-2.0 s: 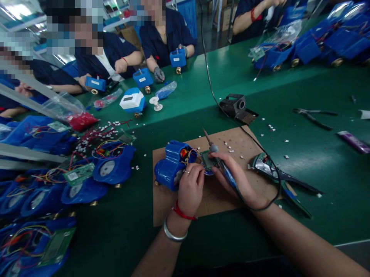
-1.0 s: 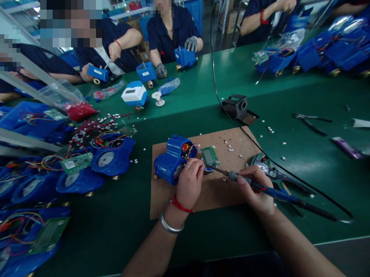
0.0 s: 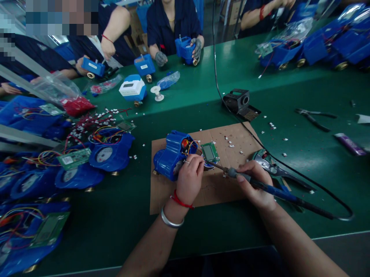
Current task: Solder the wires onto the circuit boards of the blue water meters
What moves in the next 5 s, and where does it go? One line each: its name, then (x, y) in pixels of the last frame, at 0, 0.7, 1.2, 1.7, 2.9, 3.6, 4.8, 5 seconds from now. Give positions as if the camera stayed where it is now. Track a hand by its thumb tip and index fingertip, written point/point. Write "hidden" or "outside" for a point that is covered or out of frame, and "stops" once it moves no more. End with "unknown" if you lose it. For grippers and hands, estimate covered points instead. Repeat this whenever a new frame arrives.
soldering iron with blue handle: (265, 187) (265, 187) (267, 184) (250, 174) (210, 166) (231, 166) (248, 168) (267, 169)
right hand: (236, 177)/(240, 174) (237, 177)/(240, 174) (243, 174)/(245, 168) (237, 171)/(237, 166) (206, 166)/(199, 150) (220, 164)/(218, 149) (234, 165)/(236, 149) (254, 161)/(255, 148)

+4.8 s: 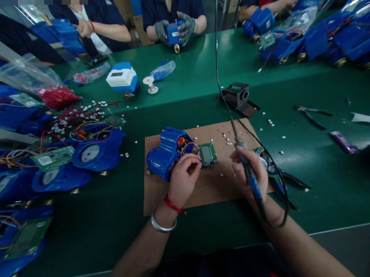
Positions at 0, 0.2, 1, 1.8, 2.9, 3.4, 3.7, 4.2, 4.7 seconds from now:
soldering iron with blue handle: (248, 169) (269, 172) (268, 178) (266, 173) stops
right hand: (233, 166)/(236, 149) (255, 162)/(256, 148) (243, 170)/(240, 169) (242, 165)/(239, 167) (242, 166)/(238, 167) (244, 165)/(240, 167) stops

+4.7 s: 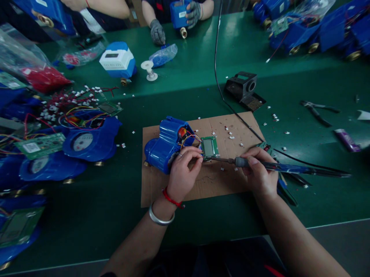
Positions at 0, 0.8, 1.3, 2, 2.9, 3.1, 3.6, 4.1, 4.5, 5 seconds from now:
soldering iron with blue handle: (272, 166) (271, 167) (271, 167) (270, 167) (272, 167) (273, 167) (271, 169) (273, 170) (264, 193) (262, 191)
right hand: (248, 157)/(243, 160) (247, 157)/(242, 160) (248, 158)/(242, 160) (245, 162)/(242, 159) (250, 161)/(246, 158) (251, 161)/(247, 158) (246, 163)/(243, 161) (250, 164)/(246, 162) (237, 187)/(236, 186) (236, 185)/(235, 184)

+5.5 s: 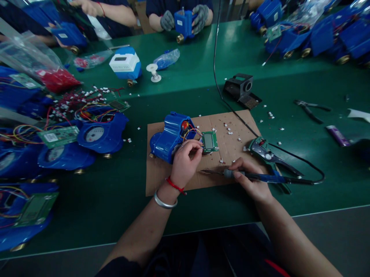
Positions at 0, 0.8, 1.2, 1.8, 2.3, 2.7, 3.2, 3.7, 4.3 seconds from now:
soldering iron with blue handle: (257, 177) (255, 176) (256, 177) (264, 163) (266, 164) (262, 169) stops
right hand: (233, 172)/(231, 172) (232, 172)/(231, 172) (231, 172)/(230, 172) (257, 156)/(249, 158) (253, 156)/(250, 154) (243, 161)/(243, 158) stops

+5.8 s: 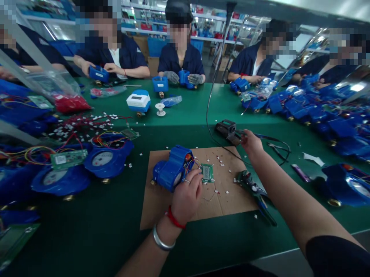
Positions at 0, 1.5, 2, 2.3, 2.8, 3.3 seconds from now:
soldering iron with blue handle: (254, 142) hidden hidden hidden (249, 135) (249, 135)
blue water meter with wired circuit board: (172, 167) (156, 167) (54, 265) (48, 251) (46, 245) (48, 233)
left hand: (199, 183)/(206, 177) (149, 160)/(149, 162) outside/(39, 256) (10, 257)/(38, 239) (41, 265)/(10, 255) (58, 255)/(32, 243)

